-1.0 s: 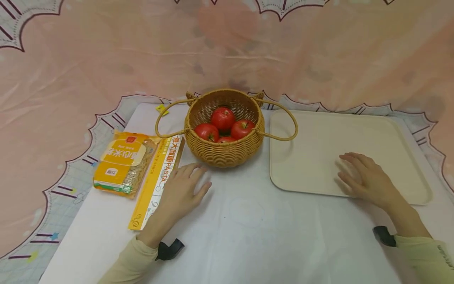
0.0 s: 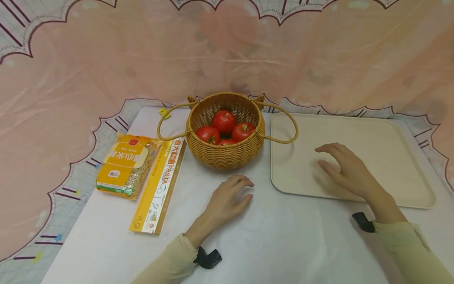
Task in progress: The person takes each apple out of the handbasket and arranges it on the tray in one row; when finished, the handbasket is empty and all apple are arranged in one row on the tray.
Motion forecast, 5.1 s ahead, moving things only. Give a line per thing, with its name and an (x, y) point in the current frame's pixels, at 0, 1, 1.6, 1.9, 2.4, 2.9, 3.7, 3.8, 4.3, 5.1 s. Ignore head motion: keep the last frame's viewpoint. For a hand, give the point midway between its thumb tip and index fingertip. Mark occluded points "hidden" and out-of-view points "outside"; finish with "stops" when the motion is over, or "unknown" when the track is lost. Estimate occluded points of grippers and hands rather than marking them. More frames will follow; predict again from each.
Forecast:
left hand: (248, 191) (267, 182) (270, 187) (270, 190) (270, 190) (270, 189) (269, 188) (269, 189) (271, 193) (273, 194)
right hand: (313, 157) (276, 138) (250, 129) (241, 127) (232, 130) (229, 134) (228, 139) (229, 139) (230, 139) (222, 135)

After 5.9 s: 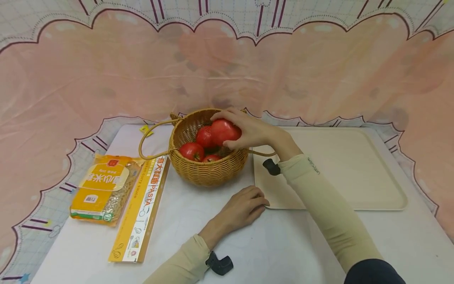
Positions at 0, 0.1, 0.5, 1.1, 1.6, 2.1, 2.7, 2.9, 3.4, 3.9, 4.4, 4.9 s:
red apple: (226, 132) (229, 130) (239, 127) (262, 130) (278, 138) (289, 141) (296, 145) (296, 146) (294, 149) (292, 152) stops
right hand: (213, 133) (216, 131) (227, 127) (251, 130) (267, 138) (279, 141) (285, 143) (285, 144) (283, 148) (281, 152) stops

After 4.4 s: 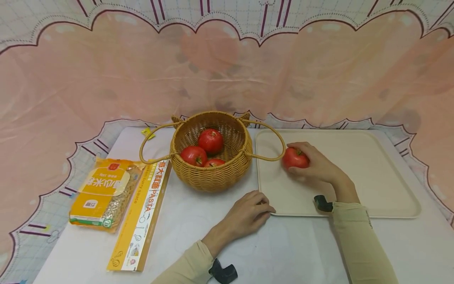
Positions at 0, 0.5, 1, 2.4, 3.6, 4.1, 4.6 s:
right hand: (284, 158) (284, 158) (288, 153) (265, 142) (241, 144) (234, 143) (225, 146)

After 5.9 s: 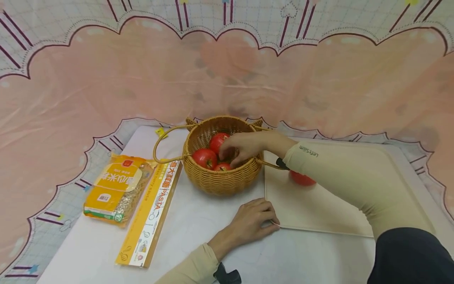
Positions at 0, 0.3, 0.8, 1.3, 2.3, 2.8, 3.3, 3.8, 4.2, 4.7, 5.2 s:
red apple: (223, 168) (223, 168) (224, 167) (223, 168) (223, 166) (226, 161) (231, 156) (236, 153) (236, 152) (248, 151) (265, 152)
right hand: (221, 164) (217, 170) (216, 172) (217, 174) (216, 174) (217, 165) (222, 156) (229, 151) (229, 150) (242, 148) (257, 149)

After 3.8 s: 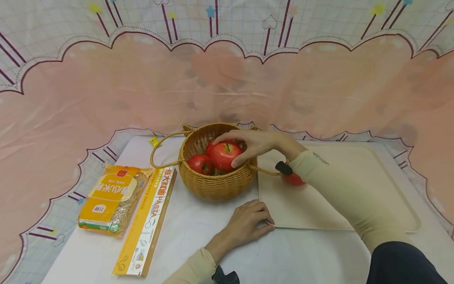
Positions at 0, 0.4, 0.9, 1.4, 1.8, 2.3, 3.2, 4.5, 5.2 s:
red apple: (227, 155) (227, 154) (238, 153) (254, 153) (265, 154) (276, 157) (298, 161) (314, 161) (322, 163)
right hand: (220, 154) (221, 154) (232, 151) (247, 151) (257, 152) (268, 155) (291, 158) (306, 156) (315, 158)

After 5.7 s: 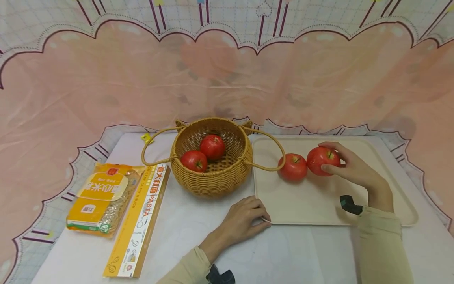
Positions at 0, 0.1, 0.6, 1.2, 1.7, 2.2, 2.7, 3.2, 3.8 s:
right hand: (315, 156) (315, 156) (312, 159) (310, 162) (312, 159) (312, 154) (311, 149) (295, 151) (276, 151)

